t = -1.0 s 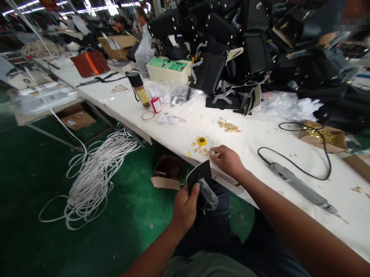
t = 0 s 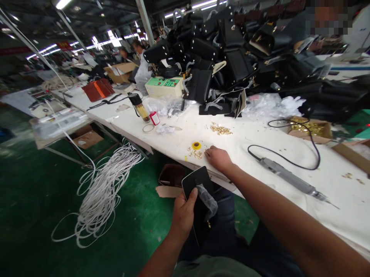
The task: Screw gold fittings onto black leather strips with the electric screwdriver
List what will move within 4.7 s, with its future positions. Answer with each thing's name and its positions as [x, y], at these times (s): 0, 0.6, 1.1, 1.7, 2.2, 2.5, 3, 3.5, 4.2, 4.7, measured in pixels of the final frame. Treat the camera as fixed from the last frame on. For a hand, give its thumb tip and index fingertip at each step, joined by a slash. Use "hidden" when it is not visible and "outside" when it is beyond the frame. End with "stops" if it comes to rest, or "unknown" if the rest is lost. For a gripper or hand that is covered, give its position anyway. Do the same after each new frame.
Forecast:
black leather panel with beige back and wrapped handle: [201, 200] [206, 197] [236, 193] [246, 196] [255, 196] [256, 201] [271, 224] [273, 211] [267, 218] [266, 218]
gold handle fitting: hidden [220, 173] [243, 191] [254, 198] [259, 198] [262, 198] hidden hidden hidden hidden
left hand: [197, 188]/[200, 185] [204, 187]/[206, 186] [236, 197]/[235, 191] [248, 206]/[249, 196] [255, 213]/[260, 198] [261, 222]/[261, 196] [267, 213]/[267, 191] [274, 188]/[255, 166] [264, 187]/[264, 178] [261, 187]/[261, 177]
right hand: [206, 152]/[208, 157] [219, 173]/[218, 175] [245, 194]/[242, 196] [256, 201]/[250, 202] [261, 203]/[259, 202] [255, 222]/[260, 201] [277, 198]/[272, 205] [277, 184]/[274, 190] [270, 188]/[272, 193] [268, 186]/[276, 192]

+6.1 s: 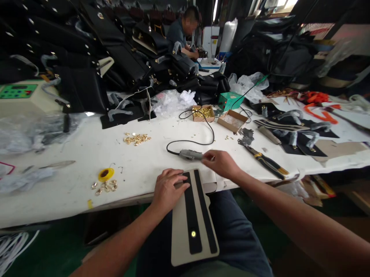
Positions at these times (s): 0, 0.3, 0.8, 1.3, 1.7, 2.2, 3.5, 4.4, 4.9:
right hand: [204, 161]/[203, 158] [215, 150]/[214, 149] [214, 148]/[215, 149] [203, 160]/[204, 162] [189, 181]/[189, 183] [189, 181]/[190, 183] [195, 169]/[195, 167] [181, 160]/[192, 165] [177, 164]/[189, 171]

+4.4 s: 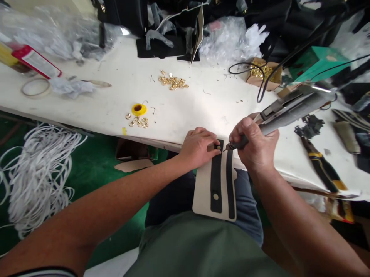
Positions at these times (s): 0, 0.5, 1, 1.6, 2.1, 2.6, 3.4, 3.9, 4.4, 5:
black leather panel with beige back and wrapped handle: [215, 182] [216, 184] [215, 185] [217, 184] [216, 184] [217, 185] [217, 184] [217, 176] [217, 178] [216, 170]
grey electric screwdriver: [284, 112] [272, 114] [272, 117] [272, 114] [271, 114] [270, 117] [267, 116] [244, 99] [250, 131] [250, 131]
left hand: [219, 152]/[218, 146] [219, 152]/[218, 146] [220, 152]/[217, 146] [220, 151]/[218, 145] [220, 151]/[218, 147] [221, 151]/[218, 146] [220, 152]/[218, 146] [218, 151]/[218, 145] [216, 150]/[213, 149] [209, 160]/[210, 162]
right hand: [241, 118]/[246, 131] [232, 122]/[238, 137] [227, 128]/[234, 140] [223, 131]/[234, 137] [226, 126]/[234, 137] [225, 127]/[231, 135] [224, 124]/[232, 137] [236, 115]/[238, 112] [235, 165]/[232, 167] [210, 206]/[203, 194]

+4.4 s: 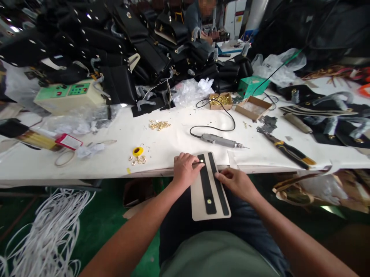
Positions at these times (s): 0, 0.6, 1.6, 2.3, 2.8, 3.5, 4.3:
black leather panel with beige back and wrapped handle: [209, 187] [195, 175] [211, 179] [195, 168] [197, 173] [198, 175] [200, 168]
gold handle fitting: hidden [195, 166] [200, 156] [185, 148] [190, 153] [190, 156] [194, 144]
left hand: [202, 164]/[198, 164] [188, 170]/[193, 173] [198, 169]/[206, 169] [201, 177]/[203, 184] [198, 176]/[199, 189] [199, 176]/[200, 185] [211, 185]/[213, 178]
right hand: [216, 171]/[218, 174] [195, 204]/[188, 196] [218, 169]/[221, 176] [211, 188]/[207, 184] [211, 192]/[204, 190] [214, 196]/[206, 191] [222, 190]/[227, 166]

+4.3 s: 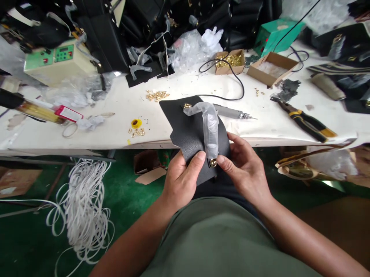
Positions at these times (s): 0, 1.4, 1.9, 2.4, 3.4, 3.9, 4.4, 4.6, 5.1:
black leather panel with beige back and wrapped handle: [197, 138] [250, 140] outside outside hidden hidden hidden hidden hidden
black leather panel with beige back and wrapped handle: [142, 75] [142, 75] [142, 75] [142, 75] [142, 75] [135, 75] [132, 68] [140, 94] [150, 174]
right hand: [217, 159]/[226, 135] [295, 141]/[274, 140] outside [234, 118]/[234, 115] [178, 58]/[180, 60] [137, 71]/[133, 62] [129, 69]/[130, 67] [135, 95]/[136, 94] [142, 152]/[144, 151]

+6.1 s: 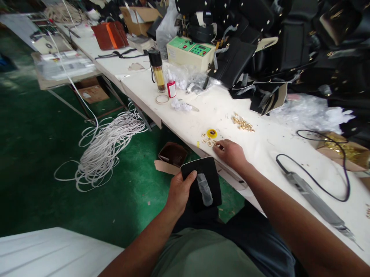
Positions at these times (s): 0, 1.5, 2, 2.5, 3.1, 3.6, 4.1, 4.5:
black leather panel with beige back and wrapped handle: [202, 185] [232, 183] [239, 190] [242, 189] [245, 191] [249, 210] [268, 213] [270, 218]
gold handle fitting: [216, 145] [237, 185] [245, 194] [246, 192] [249, 187] hidden hidden hidden
left hand: [198, 171]/[198, 171] [230, 185]/[231, 186] [240, 201]/[245, 194] [242, 203]/[248, 192] [261, 244]/[255, 194] [247, 197]/[251, 188] [279, 190]/[264, 166] [277, 186]/[274, 168]
right hand: [215, 146]/[215, 147] [238, 190]/[238, 190] [246, 198]/[246, 197] [249, 195]/[246, 196] [235, 213]/[251, 190] [258, 196]/[251, 192] [288, 197]/[279, 199] [284, 186]/[284, 195]

